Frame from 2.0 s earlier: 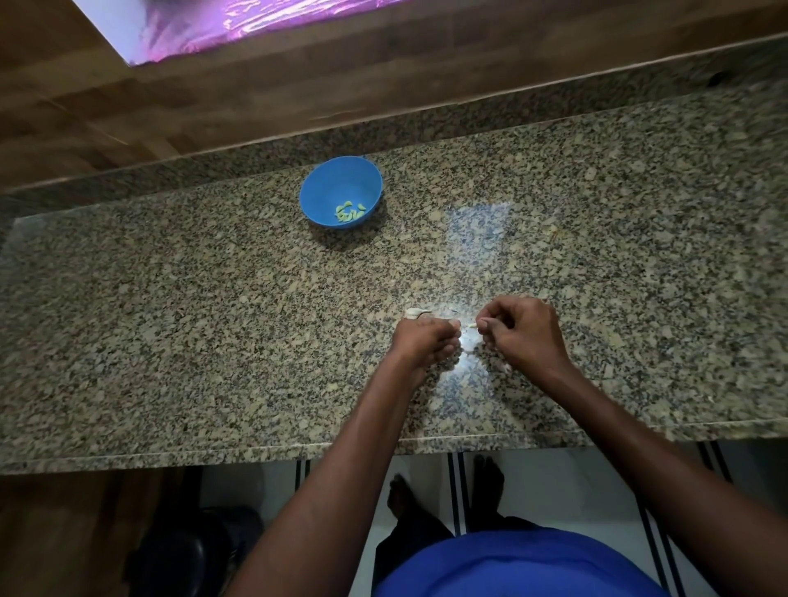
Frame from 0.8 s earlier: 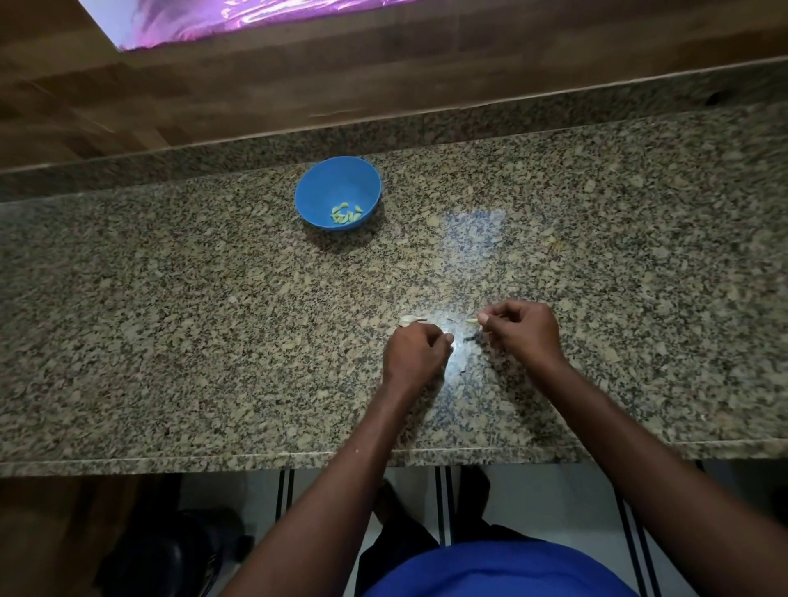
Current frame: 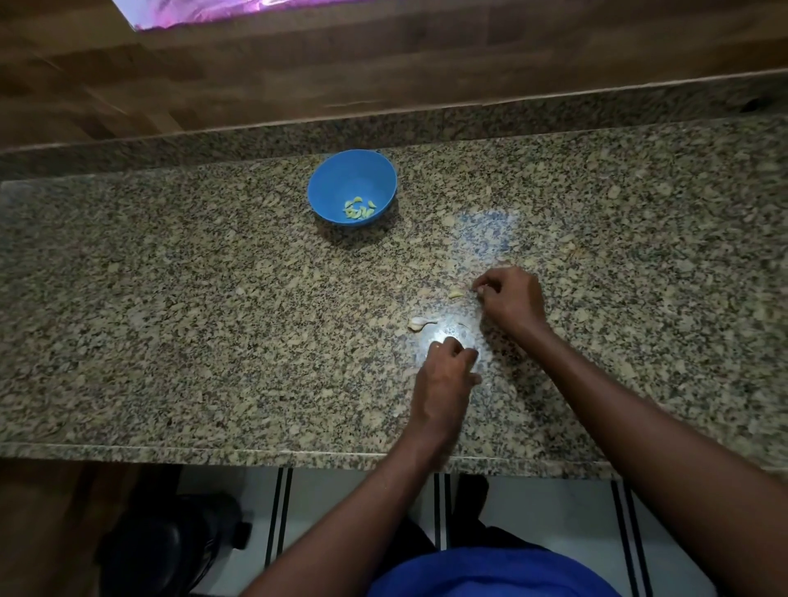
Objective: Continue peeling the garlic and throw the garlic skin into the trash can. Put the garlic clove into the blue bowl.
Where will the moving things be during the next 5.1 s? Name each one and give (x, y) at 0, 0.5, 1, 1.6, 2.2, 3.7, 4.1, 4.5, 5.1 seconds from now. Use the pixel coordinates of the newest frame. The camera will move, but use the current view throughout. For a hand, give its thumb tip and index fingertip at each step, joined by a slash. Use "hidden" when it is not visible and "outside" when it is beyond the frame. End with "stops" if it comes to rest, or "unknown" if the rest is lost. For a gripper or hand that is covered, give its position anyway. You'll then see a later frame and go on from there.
bits of papery garlic skin: hidden hidden (407, 359) (172, 462) outside hidden hidden hidden hidden
thin strip of garlic skin: hidden hidden (482, 370) (193, 451) outside hidden hidden hidden hidden
left hand: (479, 371)/(475, 362) (423, 371)/(433, 372) (406, 368)/(407, 360) (171, 469)/(161, 458) outside (109, 571)/(116, 567) outside (8, 509)/(6, 507) (363, 330)/(371, 323)
right hand: (481, 288)/(475, 286) (469, 326)/(466, 332) (486, 363)/(484, 369) (200, 456)/(200, 452) outside (139, 535)/(146, 537) outside (47, 515)/(64, 522) (409, 348)/(408, 354)

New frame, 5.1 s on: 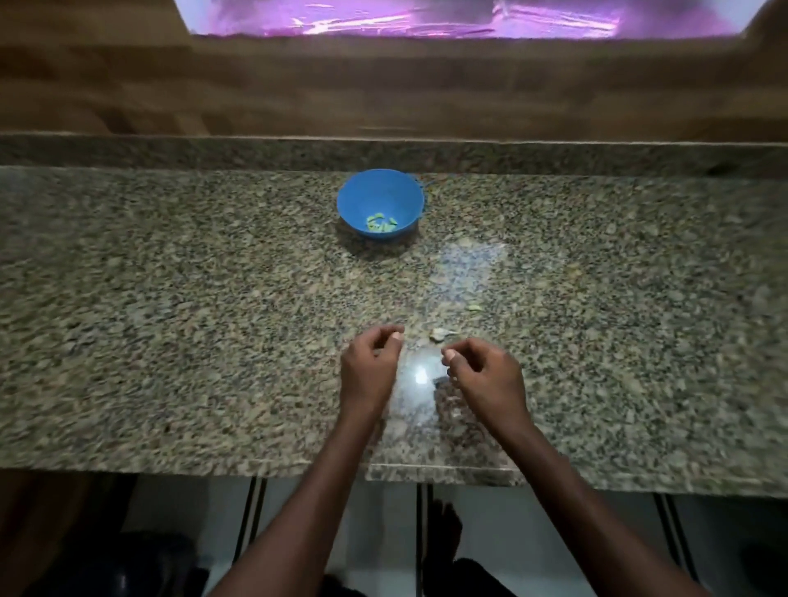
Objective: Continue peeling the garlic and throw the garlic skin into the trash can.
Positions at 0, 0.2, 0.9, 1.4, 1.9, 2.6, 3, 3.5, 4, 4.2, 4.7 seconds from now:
small pale garlic clove: (474, 308) (474, 308) (391, 205) hidden hidden hidden hidden hidden hidden hidden hidden
partial garlic bulb with stem: (440, 334) (440, 334) (440, 334) (440, 334) (442, 342) (476, 341) (473, 336) (430, 323) (422, 323) stops
slender garlic clove: hidden hidden hidden hidden hidden hidden hidden (481, 333) (481, 345) (476, 351) (474, 357)
left hand: (394, 334)/(401, 328) (406, 335)/(394, 308) (408, 339)/(393, 309) (409, 339)/(394, 311) (409, 329)/(406, 317) (473, 343)/(472, 334) (471, 341)/(468, 333) (420, 324)/(422, 313) (419, 370)/(422, 349) (446, 365)/(448, 356) (470, 357)/(465, 354)
right hand: (446, 351)/(443, 357) (478, 321)/(476, 313) (393, 204)/(392, 204) (456, 296)/(451, 290) (455, 338)/(458, 337) (483, 349)/(480, 345) (486, 344)/(478, 343) (484, 339)/(475, 338) (488, 349)/(482, 347) (483, 357)/(481, 353) (482, 364)/(484, 363)

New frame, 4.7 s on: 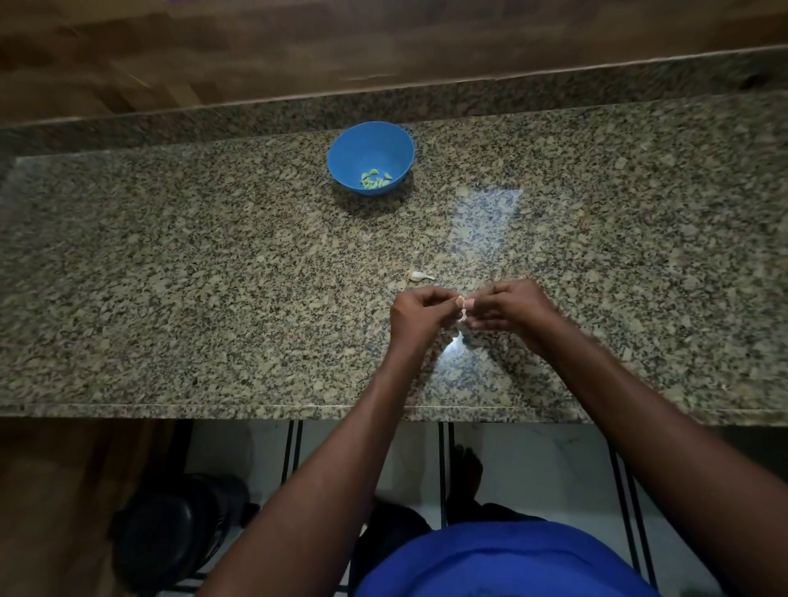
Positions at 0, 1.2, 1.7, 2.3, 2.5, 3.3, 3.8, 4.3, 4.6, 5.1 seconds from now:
slender garlic clove: (464, 304) (473, 303) (474, 308) hidden hidden hidden (469, 317) (487, 295) (502, 278) (507, 263)
tiny garlic clove: (462, 315) (412, 286) (411, 293) stops
left hand: (460, 304)/(455, 302) (422, 292)/(421, 284) (395, 300)/(394, 284) (400, 318)/(386, 294) (402, 319)/(387, 294) (402, 319)/(386, 293) (430, 315)/(431, 306) (485, 295)/(481, 292) (495, 281)/(495, 282) (501, 271)/(501, 269)
right hand: (473, 310)/(475, 310) (480, 309)/(478, 306) (476, 308)/(479, 305) (477, 312)/(478, 308) (482, 308)/(474, 307) (475, 317)/(483, 313) (480, 321)/(480, 318) (488, 297)/(494, 296) (504, 280)/(512, 285) (517, 266)/(522, 268)

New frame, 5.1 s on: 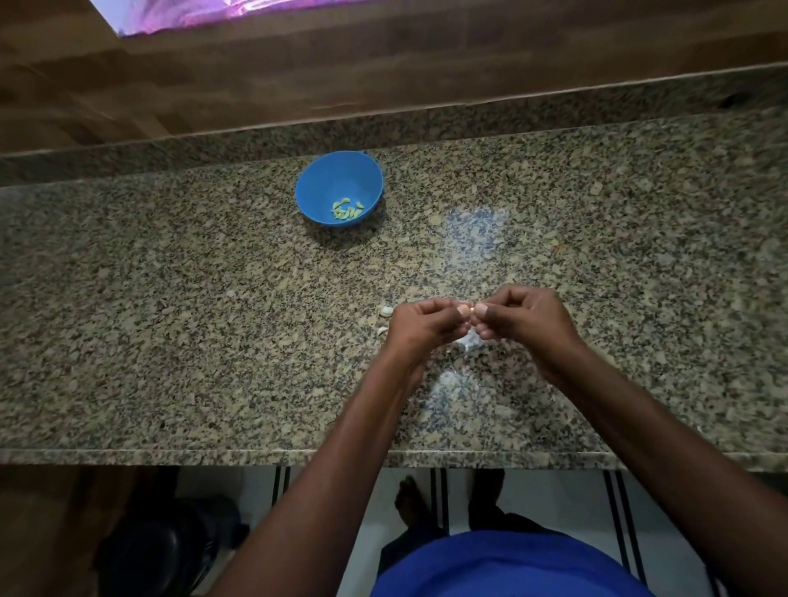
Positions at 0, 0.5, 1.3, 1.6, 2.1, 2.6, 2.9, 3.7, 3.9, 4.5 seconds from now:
slender garlic clove: (472, 308) (461, 304) (464, 311) (467, 310) (468, 318) (468, 317) (474, 331) (480, 319) (482, 318) (474, 319)
left hand: (466, 315)/(466, 313) (451, 308)/(452, 308) (455, 315)/(455, 311) (451, 320)/(450, 307) (459, 322)/(458, 318) (458, 326)/(464, 327) (462, 333)/(461, 339) (467, 323)/(466, 321) (482, 325)/(473, 319) (461, 319)/(462, 326)
right hand: (480, 311)/(485, 314) (473, 302)/(469, 310) (472, 308)/(474, 315) (478, 317)/(479, 315) (476, 319)/(479, 319) (478, 323)/(474, 321) (482, 335)/(481, 339) (488, 315)/(494, 322) (490, 314)/(495, 322) (484, 316)/(489, 320)

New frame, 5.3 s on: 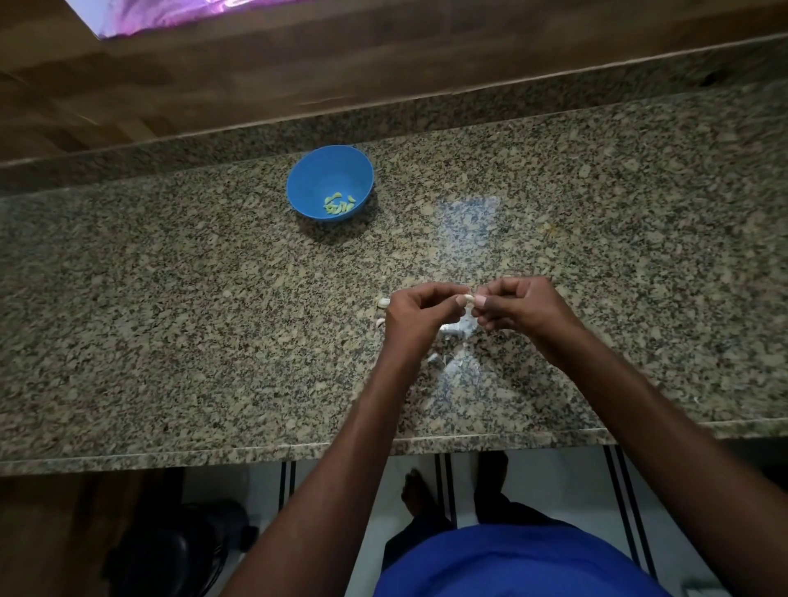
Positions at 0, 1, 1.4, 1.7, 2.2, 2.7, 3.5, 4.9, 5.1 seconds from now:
slender garlic clove: (469, 298) (479, 297) (474, 299) (478, 295) (472, 299) (470, 300) (474, 293) (452, 285) (450, 276)
left hand: (464, 299)/(463, 295) (470, 302)/(470, 299) (467, 299)/(465, 296) (455, 295)/(460, 293) (453, 309)/(455, 299) (462, 306)/(463, 310) (465, 298)/(463, 295) (444, 292)/(442, 286) (446, 284)/(445, 275)
right hand: (477, 303)/(479, 305) (481, 302)/(484, 309) (479, 300)/(478, 303) (489, 297)/(489, 298) (487, 297)/(487, 298) (480, 302)/(479, 301) (478, 297)/(476, 302) (489, 301)/(492, 306) (493, 311)/(493, 315)

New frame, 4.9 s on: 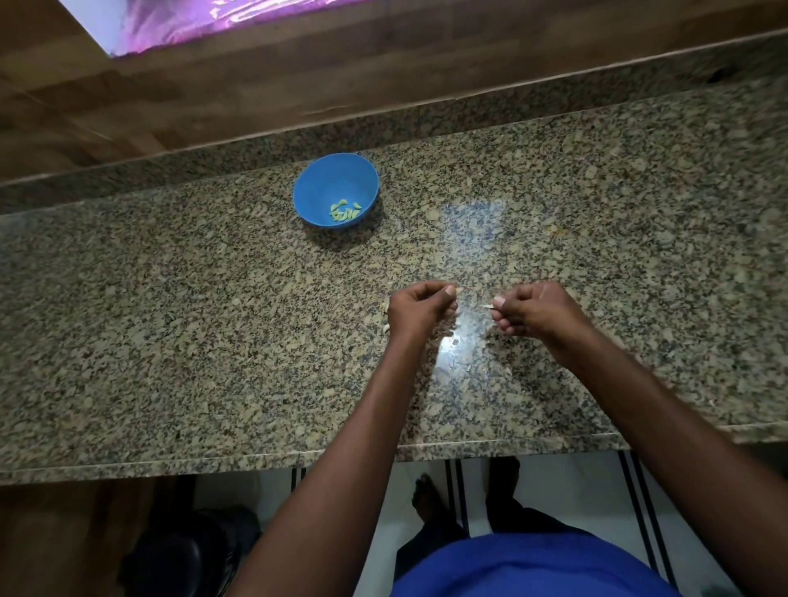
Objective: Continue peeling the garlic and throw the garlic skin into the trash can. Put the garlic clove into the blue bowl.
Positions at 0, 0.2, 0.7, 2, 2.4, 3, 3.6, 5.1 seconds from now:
bits of papery garlic skin: hidden hidden hidden hidden (413, 405) (427, 420) outside hidden
left hand: (450, 297)/(449, 291) (452, 289)/(451, 280) (434, 308)/(437, 305) (447, 387)/(458, 387) (416, 384)/(415, 375) (426, 396)/(425, 390) outside (160, 581)/(166, 581)
right hand: (496, 305)/(499, 311) (500, 316)/(501, 319) (502, 325)/(502, 326) (535, 366)/(526, 362) (522, 372)/(524, 369) (484, 376)/(488, 380) (106, 591)/(91, 592) (162, 566)/(167, 562)

